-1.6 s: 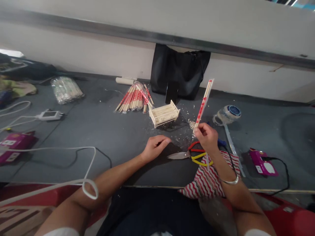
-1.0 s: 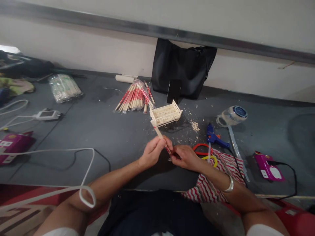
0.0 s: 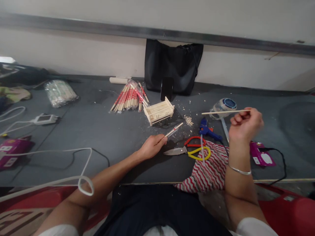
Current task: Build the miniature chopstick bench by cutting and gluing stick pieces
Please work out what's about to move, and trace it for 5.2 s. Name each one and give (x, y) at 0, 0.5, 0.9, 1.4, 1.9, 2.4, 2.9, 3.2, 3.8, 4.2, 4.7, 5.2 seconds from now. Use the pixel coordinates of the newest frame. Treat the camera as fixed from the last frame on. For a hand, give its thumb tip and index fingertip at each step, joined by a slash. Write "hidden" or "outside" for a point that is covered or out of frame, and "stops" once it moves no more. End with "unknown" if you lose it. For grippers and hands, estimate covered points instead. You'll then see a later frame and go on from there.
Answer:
red-printed chopstick packet: (172, 132) (181, 119) stops
bare wooden chopstick: (225, 112) (190, 118) (172, 128) (173, 116) (172, 115) (171, 115) (171, 115) (171, 115) (171, 115) (171, 115) (172, 115) (175, 116)
left hand: (167, 138)/(164, 147) (181, 131)/(181, 125) (158, 133)/(158, 135) (154, 123)/(152, 112) (155, 119)/(155, 116) (154, 122)/(154, 118) (154, 120)/(152, 119) (155, 119)/(152, 119) (155, 119)/(153, 118) (154, 118)/(153, 119) (154, 118)/(154, 118) (157, 120)/(154, 119)
right hand: (246, 108)/(242, 113) (212, 113)/(212, 115) (185, 124)/(186, 126) (189, 111)/(188, 112) (186, 112)/(185, 112) (184, 112)/(183, 112) (183, 111)/(182, 112) (182, 111)/(182, 112) (183, 111)/(182, 111) (182, 111)/(182, 112) (178, 115)/(177, 113) (160, 119)/(158, 119)

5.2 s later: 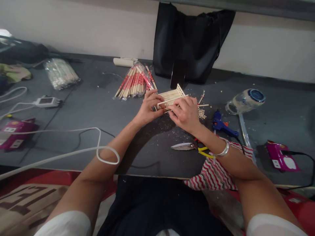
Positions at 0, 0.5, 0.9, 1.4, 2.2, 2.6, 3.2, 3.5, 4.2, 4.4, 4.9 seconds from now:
bare wooden chopstick: (186, 107) (186, 106) (187, 110) (196, 122) (189, 118) (195, 119) (188, 101) (186, 93) (201, 108) (202, 109) (208, 114)
scissors with red and yellow handles: (195, 146) (195, 146) (195, 146) (195, 146) (195, 146) (197, 145) (222, 135) (190, 134) (184, 137) (183, 138) (185, 140)
left hand: (165, 110)/(162, 109) (165, 109)/(163, 110) (164, 110)/(163, 106) (172, 124)/(173, 125) (170, 127)/(168, 133) (174, 130)/(172, 135) (169, 121)/(168, 124) (168, 120)/(166, 124) (179, 129)/(175, 133) (178, 129)/(177, 133) (178, 133)/(180, 137)
right hand: (169, 110)/(167, 109) (168, 108)/(167, 110) (169, 109)/(169, 112) (177, 122)/(174, 123) (183, 127)/(178, 123) (209, 151)/(193, 140) (210, 137)/(206, 122) (189, 140)/(182, 120) (179, 143)/(176, 126) (178, 144)/(175, 127) (185, 146)/(176, 134)

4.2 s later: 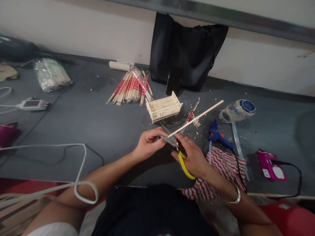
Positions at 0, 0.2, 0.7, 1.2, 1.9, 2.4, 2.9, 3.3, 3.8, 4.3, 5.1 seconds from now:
bare wooden chopstick: (194, 120) (195, 121) (201, 126) (202, 126) (204, 129) (207, 135) (207, 134) (180, 120) stops
short wooden stick piece: hidden hidden hidden hidden hidden hidden hidden hidden (169, 139) (169, 139) (167, 133)
scissors with red and yellow handles: (178, 146) (177, 147) (179, 148) (179, 147) (179, 148) (178, 147) (178, 149) (179, 148) (181, 147) (181, 146) (188, 137)
left hand: (172, 140)/(169, 142) (171, 140)/(170, 143) (171, 143)/(174, 146) (170, 139)/(171, 141) (172, 140)/(173, 144) (172, 143)/(174, 147) (174, 146)/(173, 149) (176, 144)/(173, 147) (172, 143)/(170, 141) (171, 143)/(168, 141) (169, 135)/(167, 134)
right hand: (173, 152)/(171, 134) (172, 153)/(170, 135) (179, 154)/(170, 142) (179, 154)/(172, 139) (179, 156)/(171, 140) (178, 157)/(170, 139) (178, 158)/(170, 141) (179, 155)/(172, 141) (181, 152)/(173, 136) (181, 152)/(173, 137) (188, 143)/(182, 131)

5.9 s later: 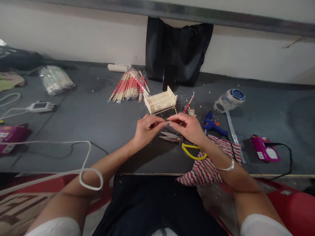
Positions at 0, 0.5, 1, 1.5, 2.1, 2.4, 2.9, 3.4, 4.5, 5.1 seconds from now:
short wooden stick piece: (167, 122) (162, 110) (158, 108) (167, 107) (164, 110) (160, 112) (159, 112) (163, 118) (159, 116) (159, 122)
scissors with red and yellow handles: (181, 139) (181, 139) (181, 139) (181, 139) (181, 139) (181, 139) (181, 139) (181, 139) (179, 123) (176, 127)
left hand: (168, 122)/(165, 125) (155, 114)/(151, 92) (154, 111)/(156, 95) (151, 110)/(156, 97) (152, 111)/(157, 97) (154, 112)/(158, 96) (159, 113)/(160, 111) (167, 120)/(165, 119) (162, 117)/(165, 117) (166, 122)/(165, 123)
right hand: (168, 124)/(166, 122) (162, 111)/(158, 110) (160, 110)/(155, 109) (167, 108)/(164, 107) (163, 111)/(160, 109) (161, 113)/(158, 113) (157, 114)/(160, 115) (165, 119)/(166, 122) (179, 129)/(170, 114) (179, 132)/(170, 121)

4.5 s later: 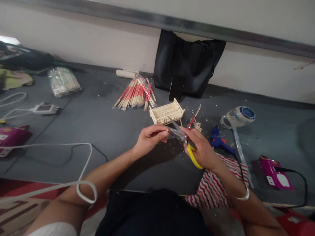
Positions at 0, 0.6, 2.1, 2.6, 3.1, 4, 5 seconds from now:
short wooden stick piece: (166, 131) (165, 137) hidden (169, 141) (170, 137) (170, 140) (170, 139)
scissors with red and yellow handles: (186, 139) (181, 142) (182, 144) (182, 145) (189, 142) (182, 146) (186, 143)
left hand: (170, 134)/(171, 132) (172, 139)/(171, 138) (170, 140)/(173, 143) (172, 140)/(172, 144) (172, 139)/(173, 142) (170, 140)/(170, 144) (173, 140)/(171, 143)
right hand: (185, 145)/(177, 128) (183, 147)/(175, 133) (185, 148)/(173, 132) (186, 148)/(174, 134) (188, 143)/(181, 131) (185, 148)/(175, 135) (188, 145)/(179, 133)

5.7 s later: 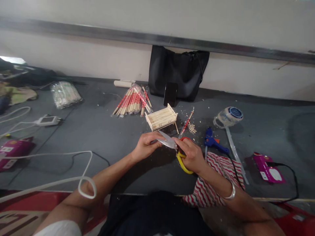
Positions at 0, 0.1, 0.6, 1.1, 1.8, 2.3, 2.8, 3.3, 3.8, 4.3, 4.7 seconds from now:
short wooden stick piece: hidden hidden hidden hidden hidden hidden hidden (162, 136) (152, 123) (162, 135) hidden
left hand: (166, 144)/(167, 143) (166, 145)/(167, 144) (166, 146)/(167, 145) (165, 145)/(167, 144) (168, 145)/(166, 145) (165, 142)/(167, 141) (164, 140)/(166, 141) (165, 139)/(165, 138) (151, 123)/(154, 122) (163, 135)/(163, 128) (159, 130)/(153, 113)
right hand: (181, 150)/(170, 139) (181, 150)/(170, 138) (180, 150)/(171, 138) (178, 150)/(169, 139) (180, 147)/(172, 137) (179, 147)/(172, 135) (179, 148)/(170, 137) (180, 146)/(174, 136) (185, 152)/(175, 143) (169, 136)/(163, 132) (165, 125)/(161, 125)

